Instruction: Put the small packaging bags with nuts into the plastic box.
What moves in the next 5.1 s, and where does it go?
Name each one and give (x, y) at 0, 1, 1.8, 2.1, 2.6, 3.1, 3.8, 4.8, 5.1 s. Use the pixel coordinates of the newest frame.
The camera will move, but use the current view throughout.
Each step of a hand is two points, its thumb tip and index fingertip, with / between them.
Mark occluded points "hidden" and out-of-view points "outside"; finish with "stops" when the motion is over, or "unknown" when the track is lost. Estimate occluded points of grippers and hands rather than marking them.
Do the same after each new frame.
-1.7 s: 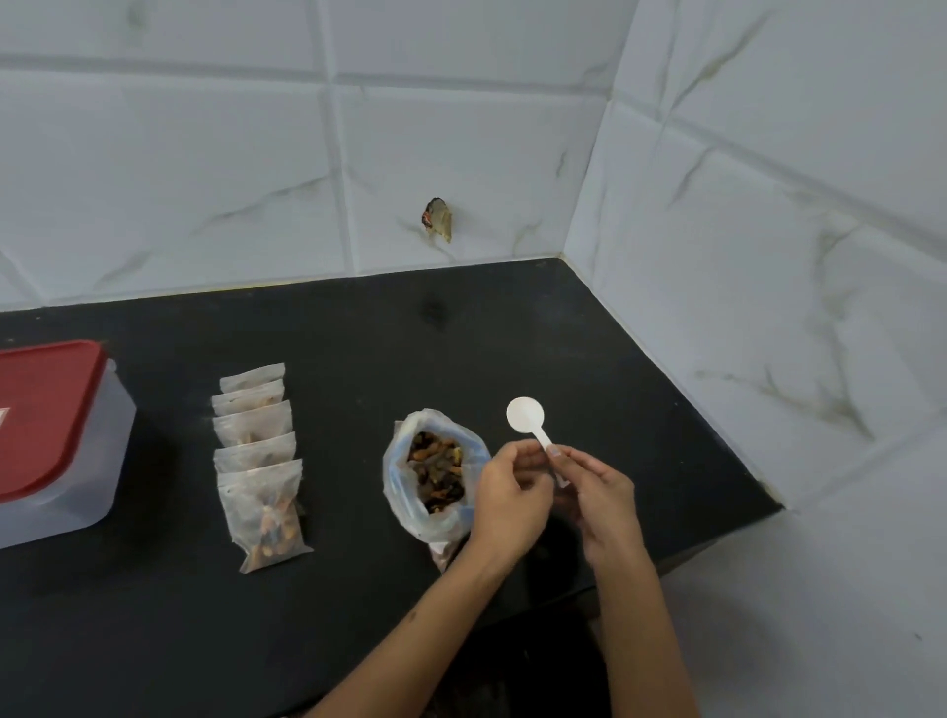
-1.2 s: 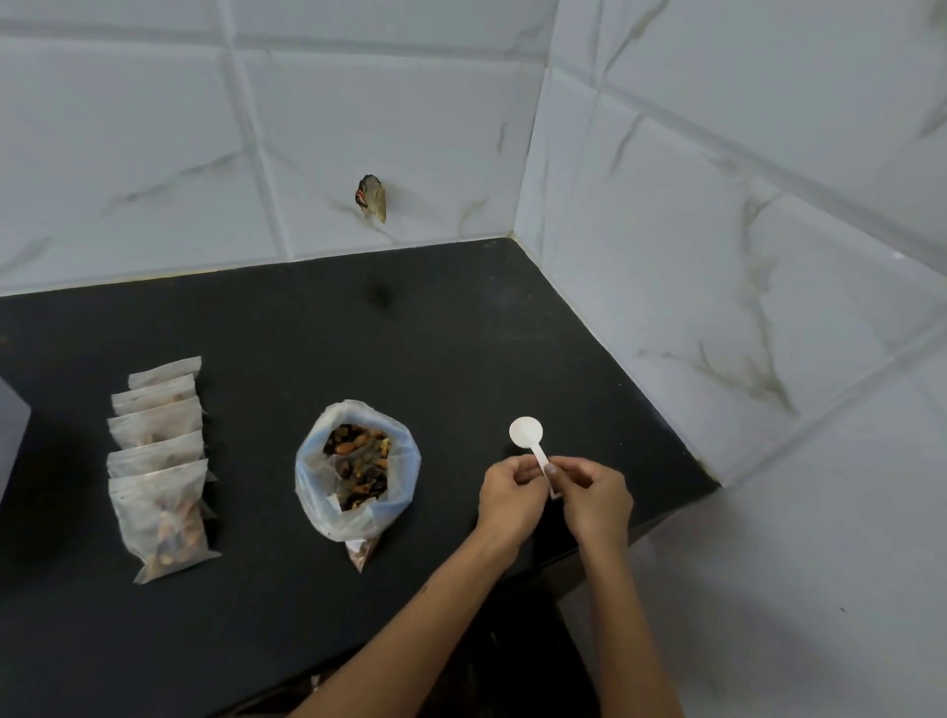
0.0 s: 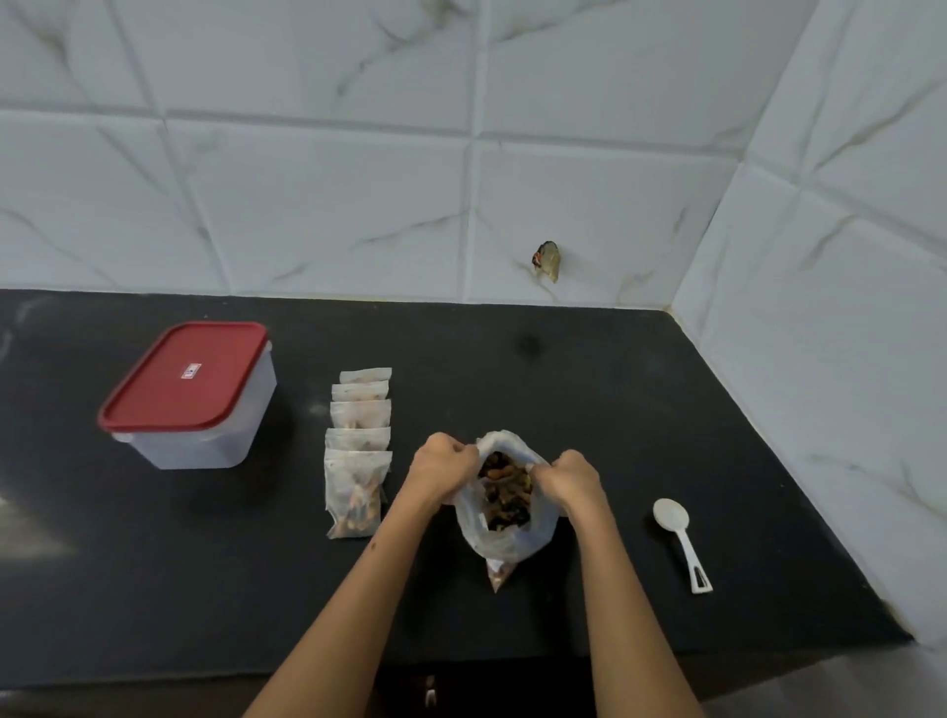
large blue-zip bag of nuts: (505, 503) (516, 495) (519, 484) (523, 473) (536, 475) (531, 472) (538, 499) (513, 473) (519, 458)
left hand: (471, 448)/(472, 477) (489, 433)/(485, 435) (497, 472)/(500, 474) (476, 462)/(468, 456) (510, 504)/(514, 494) (508, 486)/(513, 478) (517, 424)/(520, 451) (502, 387)/(494, 397) (503, 370)/(461, 369)
right hand: (536, 471)/(549, 476) (542, 435)/(539, 430) (543, 470)/(542, 473) (564, 451)/(572, 452) (561, 504)/(575, 484) (551, 486)/(557, 479) (598, 427)/(583, 453) (550, 391)/(547, 391) (552, 382)/(578, 367)

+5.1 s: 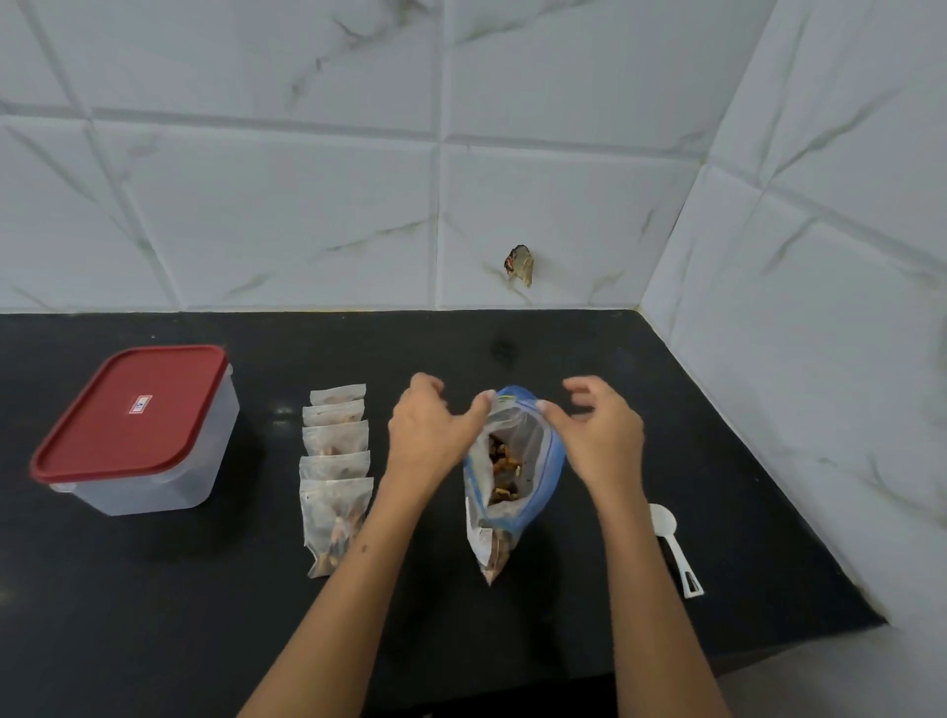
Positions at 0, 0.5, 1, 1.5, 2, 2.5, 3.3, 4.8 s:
large blue-zip bag of nuts: (509, 478) (509, 470) (517, 473) (524, 470) (524, 468) (515, 454) (495, 447) (492, 466)
left hand: (488, 388)/(444, 387) (478, 467)/(467, 463) (501, 476)/(480, 479) (475, 395)/(489, 385) (467, 423)/(462, 388) (444, 386)/(453, 389) (417, 390)/(408, 392) (431, 409)/(438, 404)
right hand: (540, 398)/(563, 380) (566, 472)/(567, 459) (553, 477)/(573, 444) (585, 466)/(569, 449) (585, 432)/(587, 417) (621, 405)/(623, 404) (606, 414)/(603, 395) (440, 414)/(435, 404)

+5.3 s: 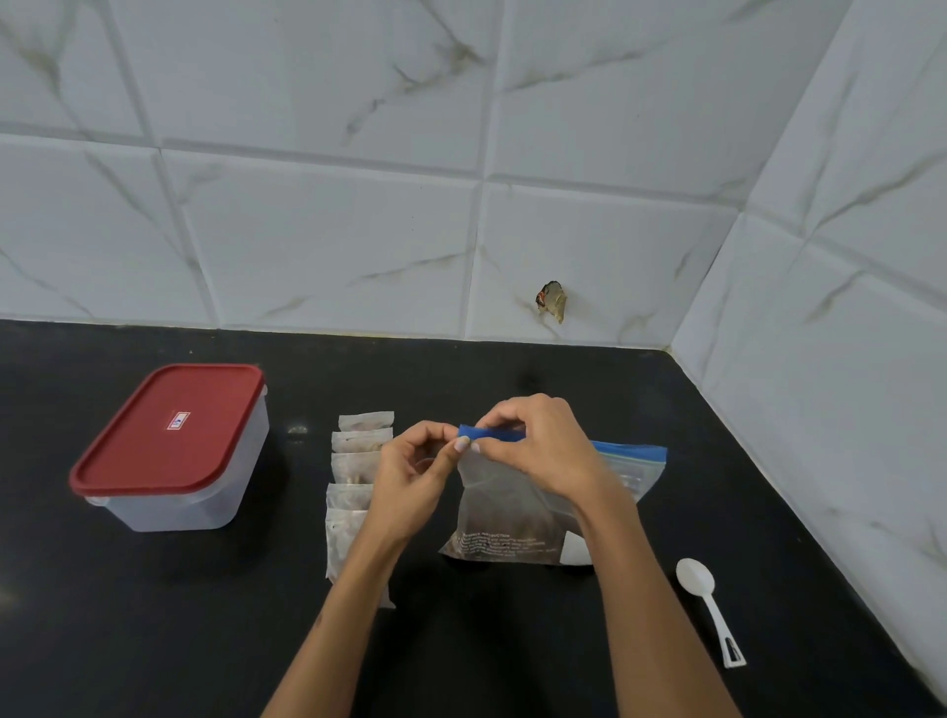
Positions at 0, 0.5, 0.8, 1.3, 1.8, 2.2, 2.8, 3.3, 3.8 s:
left hand: (463, 441)/(468, 437) (469, 446)/(474, 444) (481, 446)/(490, 435) (478, 442)/(484, 444) (480, 448)/(491, 446) (474, 436)/(483, 446) (464, 433)/(477, 433) (471, 433)/(481, 436) (521, 450)/(496, 385)
right hand: (470, 443)/(469, 428) (496, 448)/(490, 432) (499, 449)/(492, 441) (506, 450)/(502, 437) (514, 452)/(509, 444) (506, 451)/(502, 439) (479, 436)/(477, 427) (506, 435)/(511, 430) (512, 445)/(513, 443)

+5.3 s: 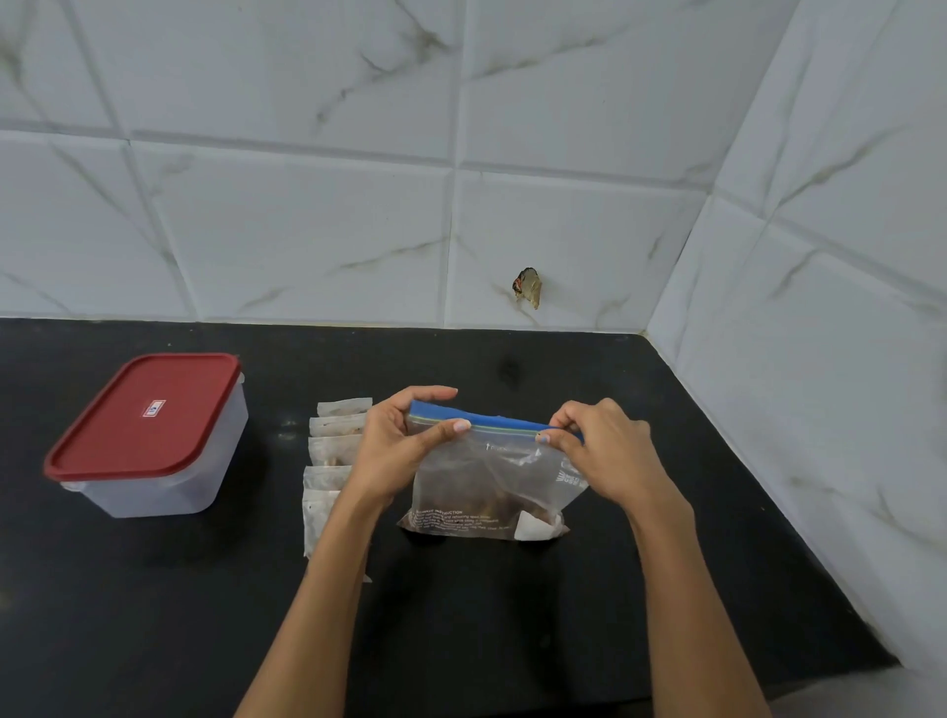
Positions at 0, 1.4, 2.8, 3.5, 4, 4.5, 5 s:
large blue-zip bag of nuts: (488, 477) (487, 479) (504, 468) (494, 540) (490, 534) (491, 532) (492, 523)
left hand: (466, 427)/(457, 392) (436, 430)/(437, 410) (414, 430)/(416, 434) (462, 597)/(462, 581) (469, 582)/(464, 591) (475, 543)/(472, 518) (482, 545)/(477, 545)
right hand: (538, 430)/(545, 430) (591, 442)/(596, 446) (604, 447)/(598, 452) (570, 574)/(585, 572) (509, 586)/(530, 554) (527, 551)/(513, 542) (475, 558)/(507, 533)

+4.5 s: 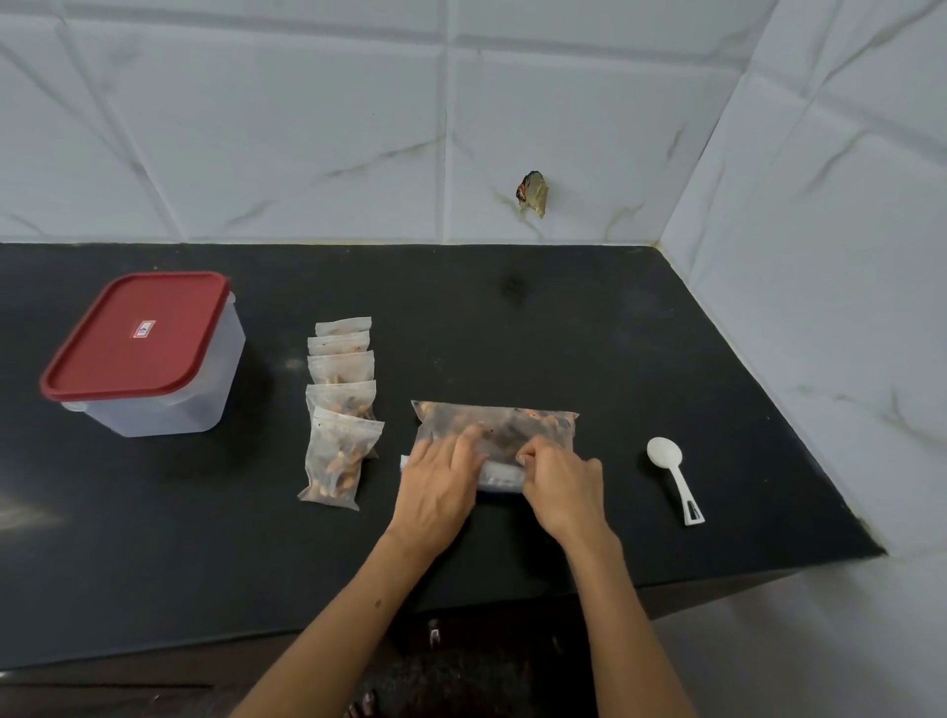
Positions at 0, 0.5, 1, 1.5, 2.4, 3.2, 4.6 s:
large blue-zip bag of nuts: (496, 443) (496, 436) (492, 436) (498, 437) (492, 421) (592, 464) (616, 442)
left hand: (479, 453)/(477, 429) (487, 454)/(482, 455) (474, 411)/(465, 423) (488, 397)/(461, 401) (476, 432)/(464, 389) (574, 376)/(576, 381) (441, 307)/(447, 282)
right hand: (532, 459)/(518, 452) (481, 467)/(512, 444) (510, 416)/(512, 428) (518, 400)/(522, 422) (527, 400)/(521, 411) (657, 464)/(645, 505) (532, 325)/(547, 306)

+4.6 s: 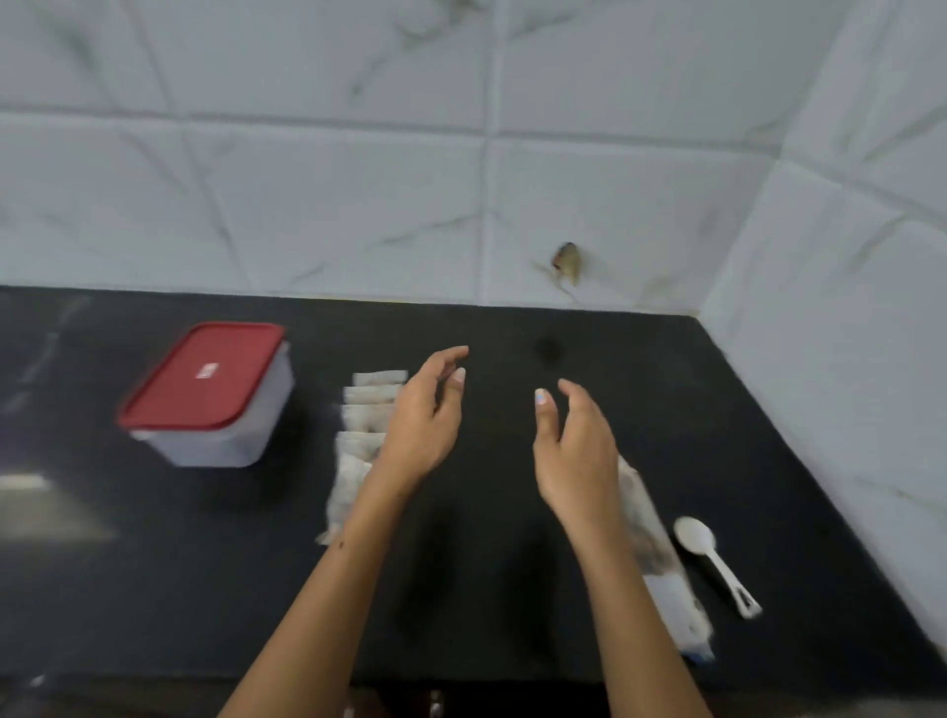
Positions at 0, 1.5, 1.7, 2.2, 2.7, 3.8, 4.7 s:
red plastic box lid: (206, 375) (195, 378) (196, 378) (194, 375) (174, 370) (15, 431) (65, 524)
left hand: (457, 369)/(466, 345) (200, 452)/(165, 390) (203, 452)/(169, 392) (201, 450)/(175, 397) (196, 454)/(174, 396) (10, 424)/(57, 454) (6, 524)/(6, 501)
right hand: (542, 391)/(561, 373) (208, 370)/(258, 328) (213, 368)/(266, 322) (210, 359)/(257, 311) (195, 353)/(247, 296) (22, 428)/outside (151, 590)/(85, 560)

